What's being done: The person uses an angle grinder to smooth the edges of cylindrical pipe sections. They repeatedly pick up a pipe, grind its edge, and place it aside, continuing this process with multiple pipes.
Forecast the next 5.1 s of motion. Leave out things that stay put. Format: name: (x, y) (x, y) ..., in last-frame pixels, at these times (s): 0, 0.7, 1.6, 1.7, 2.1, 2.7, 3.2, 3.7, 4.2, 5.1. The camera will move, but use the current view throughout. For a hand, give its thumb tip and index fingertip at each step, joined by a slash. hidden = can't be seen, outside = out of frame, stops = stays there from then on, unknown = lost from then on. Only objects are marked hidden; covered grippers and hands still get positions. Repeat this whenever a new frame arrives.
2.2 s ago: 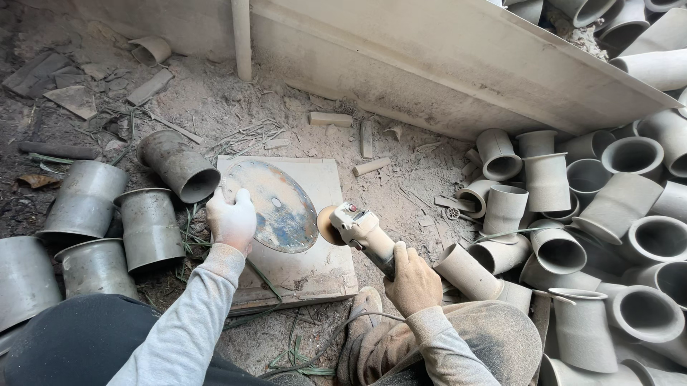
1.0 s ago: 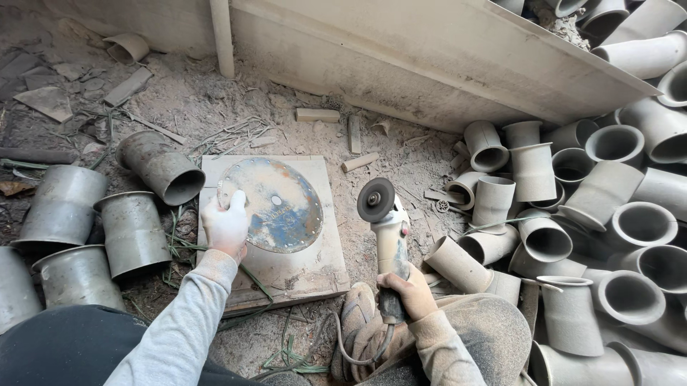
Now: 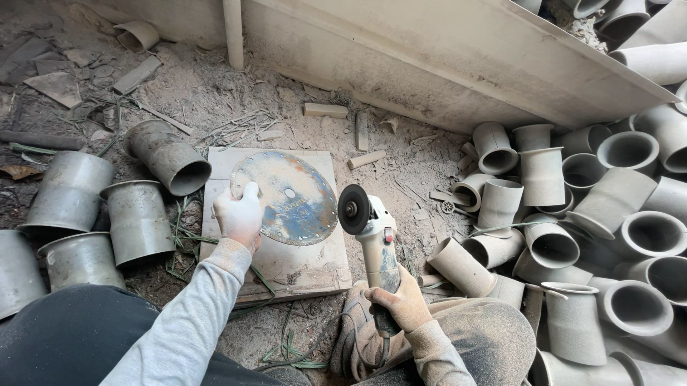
angle grinder: (377, 249) (372, 249) (365, 248) (365, 246) (362, 245) (362, 247) (389, 240) (436, 246) (446, 241) (410, 235)
rusty round saw blade: (287, 196) (287, 198) (284, 200) (285, 200) (285, 199) (289, 201) (292, 201) (294, 207) (343, 230) (397, 266)
left hand: (253, 185)/(256, 184) (256, 185)/(259, 192) (256, 186)/(260, 192) (256, 186)/(260, 192) (256, 187)/(260, 196) (262, 188)/(266, 195) (263, 188)/(266, 190) (264, 194)/(267, 195) (330, 241)/(326, 231) (119, 258)/(100, 233)
right hand: (368, 291)/(377, 275) (364, 292)/(378, 272) (361, 292)/(377, 269) (361, 292)/(378, 269) (360, 292)/(376, 270) (359, 291)/(376, 270) (381, 277)/(386, 269) (445, 280)/(414, 266) (434, 270)/(422, 265) (400, 259)/(393, 261)

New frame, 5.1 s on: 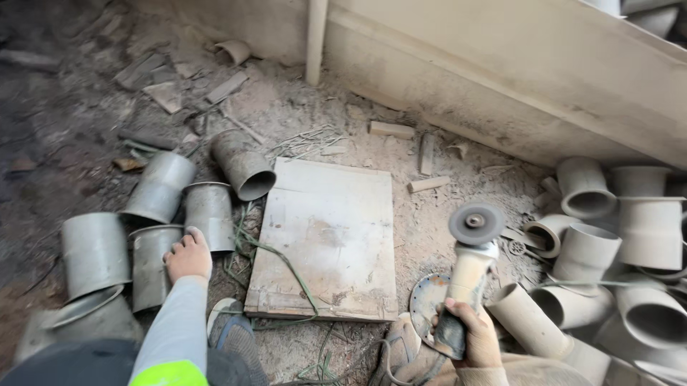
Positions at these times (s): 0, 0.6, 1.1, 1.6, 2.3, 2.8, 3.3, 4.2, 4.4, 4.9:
angle grinder: (468, 274) (447, 266) (445, 272) (396, 243) (378, 224) (378, 224) (379, 226) (381, 231) stops
gray flanged pipe section: (209, 216) (297, 289) (345, 267) (348, 252) (346, 250) stops
left hand: (200, 248)/(190, 225) (281, 232)/(275, 235) (335, 295)/(331, 257) (332, 277)/(323, 246) (329, 273)/(323, 244) (331, 273)/(325, 243) stops
right hand: (453, 298)/(446, 298) (429, 300)/(429, 297) (424, 305)/(428, 300) (381, 273)/(390, 269) (369, 252)/(380, 247) (369, 252)/(378, 249) (370, 255)/(378, 252) (371, 262)/(381, 257) stops

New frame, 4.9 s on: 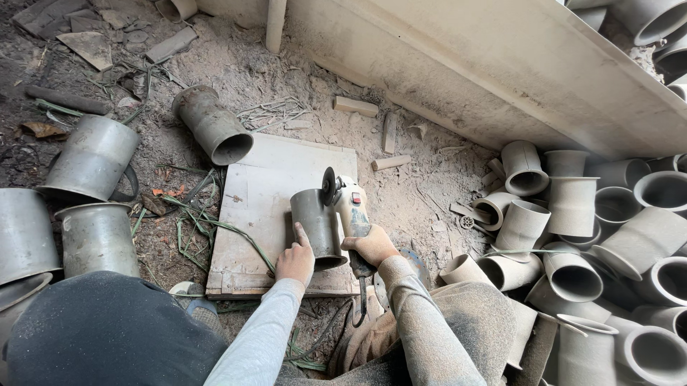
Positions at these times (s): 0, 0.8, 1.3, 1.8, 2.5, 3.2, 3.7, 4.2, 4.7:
angle grinder: (353, 214) (355, 222) (356, 224) (356, 227) (357, 233) (358, 240) (359, 244) (360, 247) (361, 250)
right hand: (345, 245)/(354, 241) (347, 255)/(356, 249) (347, 258)/(357, 252) (347, 261)/(356, 252) (349, 267)/(362, 256) (350, 276)/(363, 265) (350, 279)/(368, 267) (352, 283)/(367, 270) (354, 287)/(367, 274)

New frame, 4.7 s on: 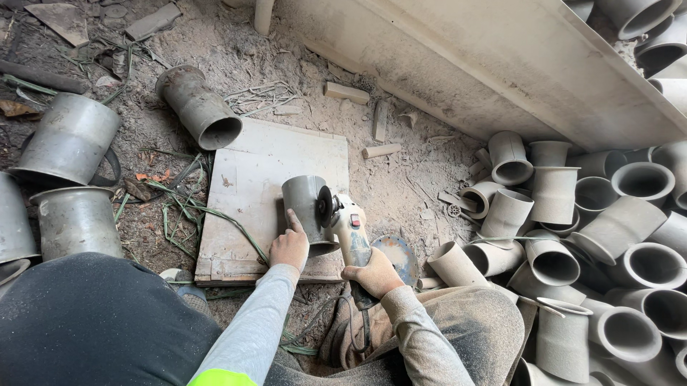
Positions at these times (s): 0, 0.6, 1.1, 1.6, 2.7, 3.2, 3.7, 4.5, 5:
angle grinder: (352, 237) (353, 242) (354, 246) (355, 252) (357, 259) (402, 252) (403, 261) (364, 239) (369, 239)
gray flanged pipe section: (308, 214) (309, 214) (309, 213) (309, 213) (310, 212) (312, 274) hidden hidden hidden
dark stained flanged pipe section: (199, 106) (199, 106) (199, 106) (199, 106) (199, 106) (199, 106) (199, 106) (199, 106) (201, 142)
left hand: (295, 237)/(286, 209) (296, 237)/(286, 209) (297, 237)/(286, 209) (297, 237)/(287, 208) (296, 234)/(286, 207) (316, 246)/(316, 239) unknown
right hand: (345, 274)/(358, 262) (345, 278)/(360, 265) (346, 283)/(361, 269) (348, 289)/(361, 274) (353, 295)/(363, 282) (387, 271)/(387, 270) (389, 279)/(387, 278) (355, 267)/(359, 264) (358, 267)/(362, 263)

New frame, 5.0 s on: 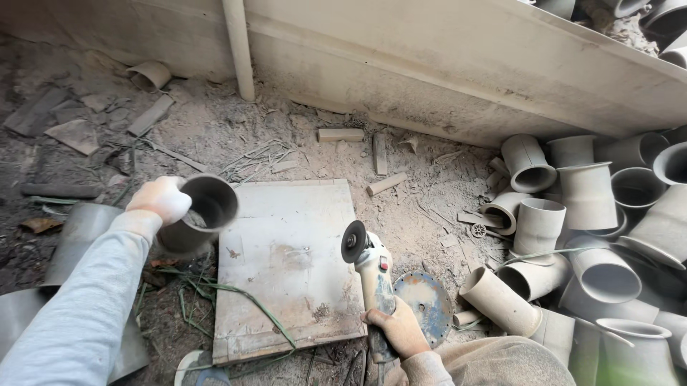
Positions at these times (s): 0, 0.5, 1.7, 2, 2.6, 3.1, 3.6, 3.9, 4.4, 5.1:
angle grinder: (375, 281) (377, 286) (333, 238) (333, 237) (333, 239) (333, 239) (333, 242) (333, 242) (335, 244) (337, 248)
dark stained flanged pipe section: (195, 214) (282, 278) (304, 267) stops
left hand: (185, 201)/(185, 190) (290, 279)/(288, 269) (295, 291)/(278, 270) (295, 292)/(278, 269) (294, 292)/(277, 268) (294, 291)/(277, 268) stops
right hand: (367, 314)/(372, 307) (368, 320)/(373, 315) (329, 270)/(339, 261) (329, 268)/(338, 258) (329, 270)/(338, 263) (329, 272)/(338, 264) (329, 274)/(338, 266) (330, 275)/(339, 268) (331, 278)/(341, 267) (333, 283)/(344, 273)

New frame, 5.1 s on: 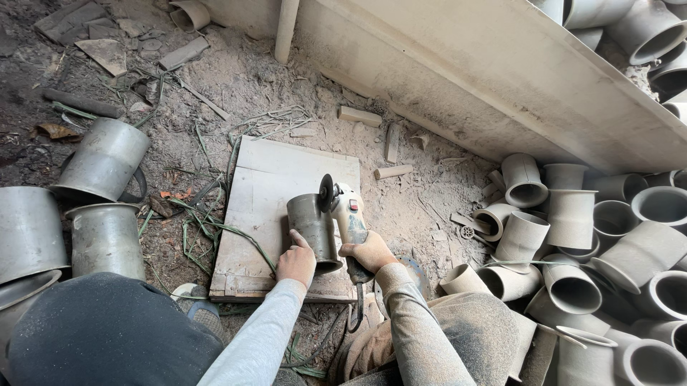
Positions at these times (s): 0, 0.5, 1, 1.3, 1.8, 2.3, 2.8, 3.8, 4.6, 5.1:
angle grinder: (350, 221) (351, 225) (352, 227) (352, 229) (354, 233) (354, 235) (355, 239) (356, 245) (357, 249) hidden
right hand: (342, 252)/(351, 247) (343, 256)/(352, 249) (344, 259)/(353, 252) (344, 261)/(355, 252) (346, 265)/(356, 256) (347, 270)/(358, 258) (348, 273)/(359, 259) (349, 281)/(361, 267) (350, 286)/(365, 271) unknown

